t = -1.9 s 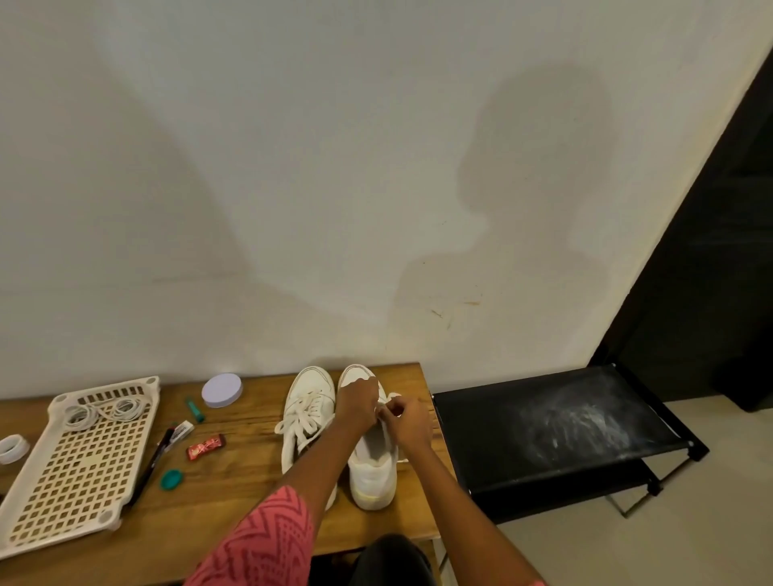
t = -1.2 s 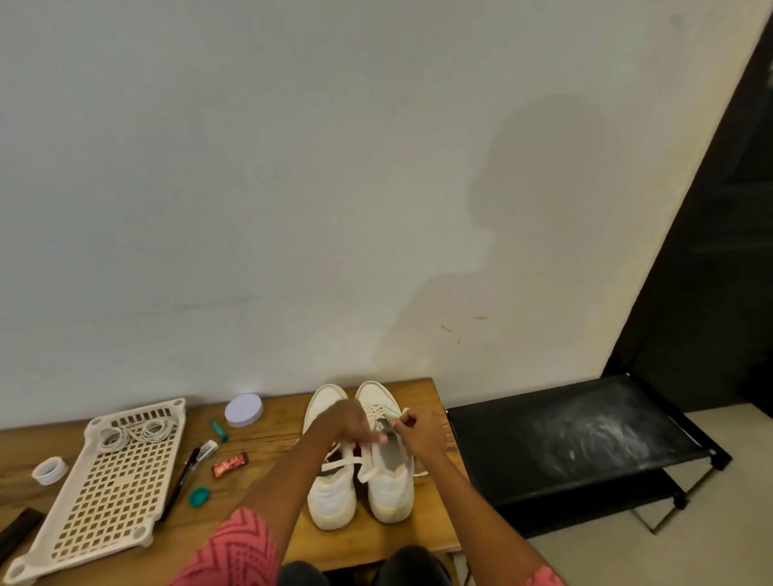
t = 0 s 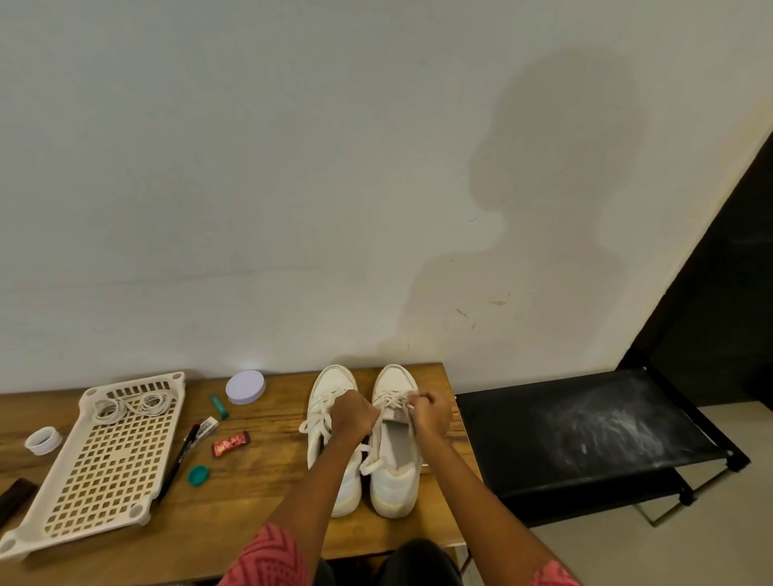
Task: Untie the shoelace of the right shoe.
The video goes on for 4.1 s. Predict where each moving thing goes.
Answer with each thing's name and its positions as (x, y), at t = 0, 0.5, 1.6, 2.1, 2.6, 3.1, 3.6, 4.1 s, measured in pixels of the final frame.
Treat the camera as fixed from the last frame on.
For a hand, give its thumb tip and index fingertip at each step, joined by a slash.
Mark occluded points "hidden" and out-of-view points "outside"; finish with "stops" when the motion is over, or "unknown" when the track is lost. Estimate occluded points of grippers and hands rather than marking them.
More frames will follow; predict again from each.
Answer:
white shoelace: (396, 401) (390, 404) (425, 402) (391, 403) (433, 418) (425, 403) stops
left hand: (377, 406)/(372, 416) (377, 400)/(371, 408) (380, 403)/(370, 405) (374, 401)/(367, 405) (379, 403)/(369, 407) (380, 405)/(372, 407) (402, 403)/(400, 384) (399, 399)/(394, 389)
right hand: (413, 399)/(410, 398) (382, 411)/(386, 394) (461, 373)/(453, 377) (383, 415)/(388, 398) (476, 373)/(476, 374) (400, 403)/(409, 406) (410, 406)/(416, 400) (410, 404)/(416, 401)

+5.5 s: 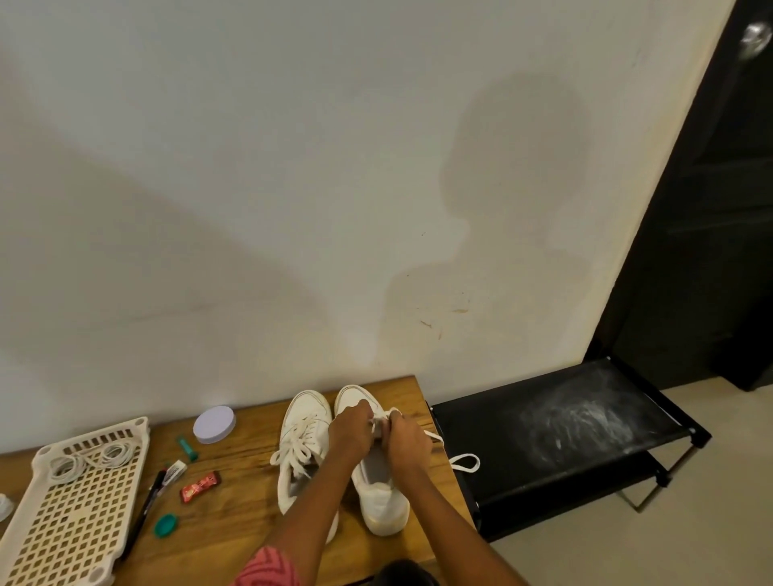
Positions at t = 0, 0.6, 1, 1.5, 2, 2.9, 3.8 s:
white shoelace: (384, 417) (376, 418) (379, 418) (383, 416) (367, 445) hidden (351, 435)
left hand: (371, 422)/(370, 415) (377, 427)/(371, 408) (371, 422)/(369, 406) (381, 416)/(375, 401) (366, 471)/(354, 463) unknown
right hand: (383, 424)/(389, 415) (381, 422)/(387, 416) (381, 423)/(387, 416) (380, 426)/(388, 415) (383, 417)/(386, 420) (384, 417)/(388, 419) (370, 433)/(364, 398)

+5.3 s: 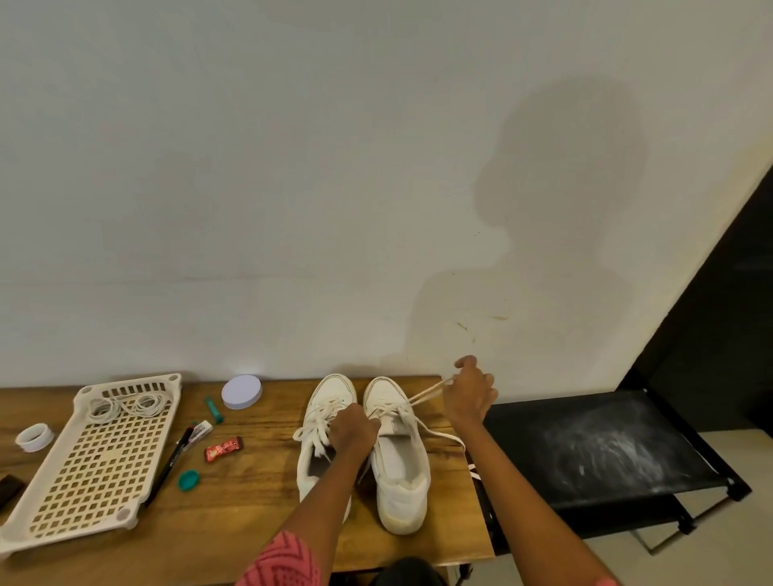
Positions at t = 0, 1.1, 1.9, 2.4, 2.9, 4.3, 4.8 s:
white shoelace: (417, 401) (440, 434) (483, 463) (483, 463) (475, 461) (408, 413) (413, 415)
left hand: (375, 419)/(363, 426) (372, 412)/(361, 424) (376, 417)/(365, 425) (379, 416)/(374, 397) (405, 422)/(403, 391) (379, 412)/(372, 411) (405, 412)/(402, 403)
right hand: (449, 376)/(454, 360) (377, 421)/(377, 401) (412, 404)/(419, 421) (415, 413)/(410, 421) stops

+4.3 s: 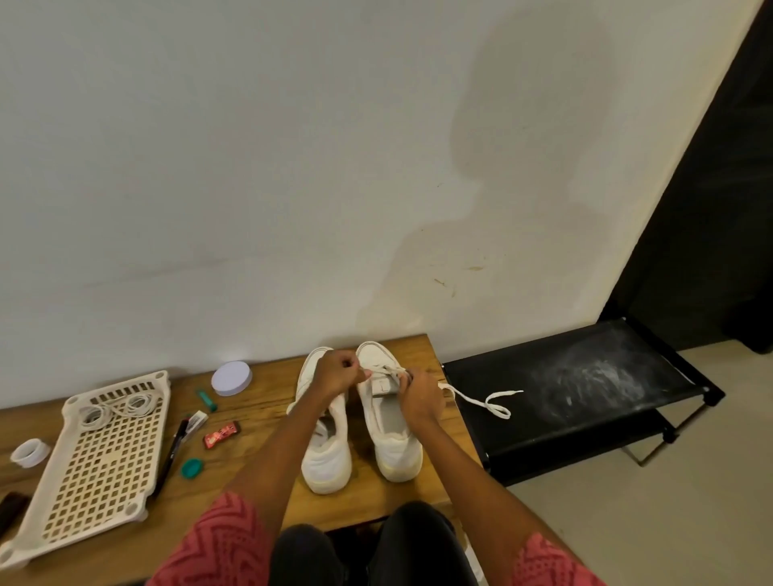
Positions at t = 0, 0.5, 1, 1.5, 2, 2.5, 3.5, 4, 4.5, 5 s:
white shoelace: (391, 372) (399, 373) (396, 374) (401, 372) (393, 379) (393, 377) (384, 381) (382, 373) (410, 393) (393, 368)
left hand: (366, 376)/(358, 375) (392, 372)/(388, 364) (391, 371)/(383, 367) (386, 369)/(387, 366) (370, 415)/(373, 400) (388, 374)/(389, 361) (389, 375)/(365, 361) (362, 381)/(359, 382) (357, 372)/(362, 378) (359, 375)/(358, 378)
right hand: (405, 371)/(403, 376) (401, 374)/(401, 379) (400, 373)/(400, 379) (399, 374)/(400, 377) (402, 371)/(401, 377) (399, 377)/(400, 378) (398, 371)/(401, 372) (399, 374)/(401, 360) (364, 378)/(364, 356) (410, 357)/(412, 342)

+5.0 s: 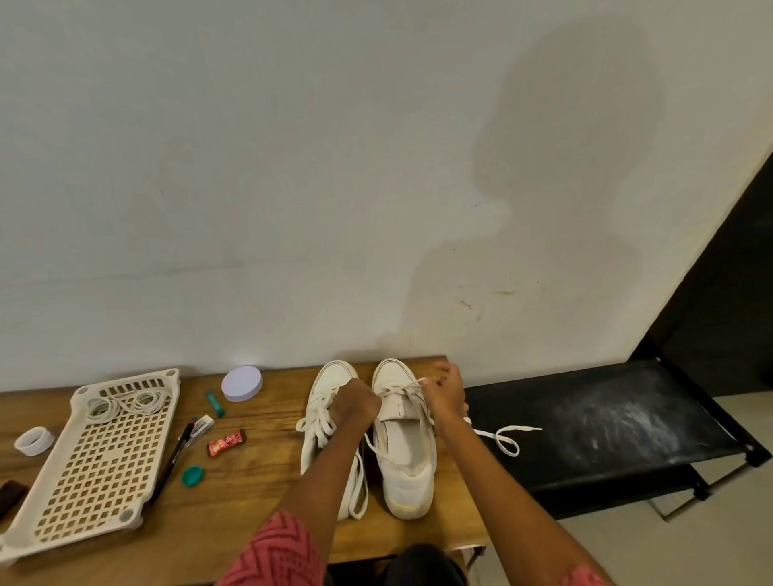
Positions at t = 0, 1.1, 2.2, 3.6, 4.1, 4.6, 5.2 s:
white shoelace: (411, 391) (429, 405) (421, 389) (446, 404) (460, 406) stops
left hand: (374, 396)/(372, 398) (373, 391)/(369, 399) (375, 396)/(369, 401) (373, 394)/(367, 401) (373, 395)/(370, 400) (411, 386)/(410, 361) (400, 393)/(401, 374)
right hand: (429, 382)/(433, 366) (389, 390)/(385, 371) (436, 372)/(433, 363) (457, 361)/(466, 345) (412, 394)/(417, 394) (414, 403)/(418, 393) (417, 395)/(419, 398)

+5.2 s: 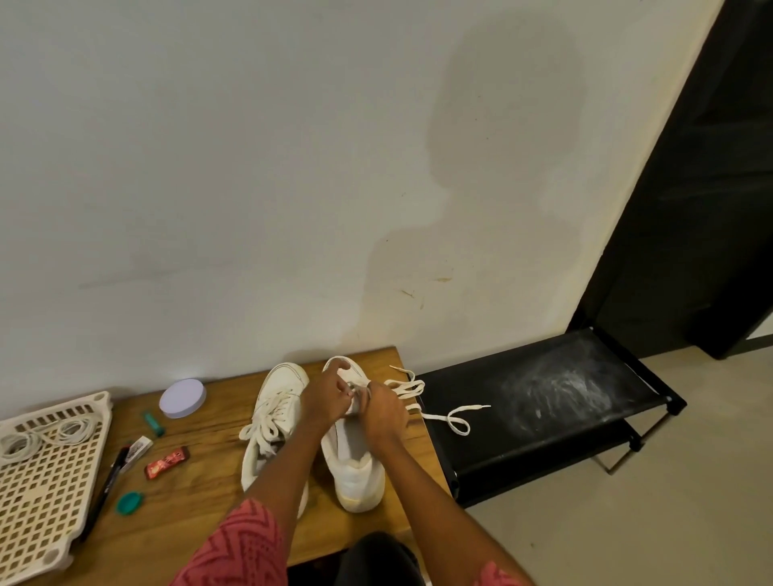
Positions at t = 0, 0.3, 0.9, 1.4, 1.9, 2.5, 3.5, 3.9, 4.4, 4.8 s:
white shoelace: (405, 390) (392, 389) (402, 389) (378, 384) (401, 388) (402, 388) (379, 386) (394, 386) (358, 382) (381, 384)
left hand: (346, 388)/(347, 369) (322, 373)/(309, 368) (347, 380)/(346, 361) (300, 363)/(291, 352) (353, 378)/(352, 357) (352, 381)/(354, 365) (331, 371)/(316, 346) (351, 383)/(354, 368) (275, 344)/(275, 331) (355, 379)/(356, 346)

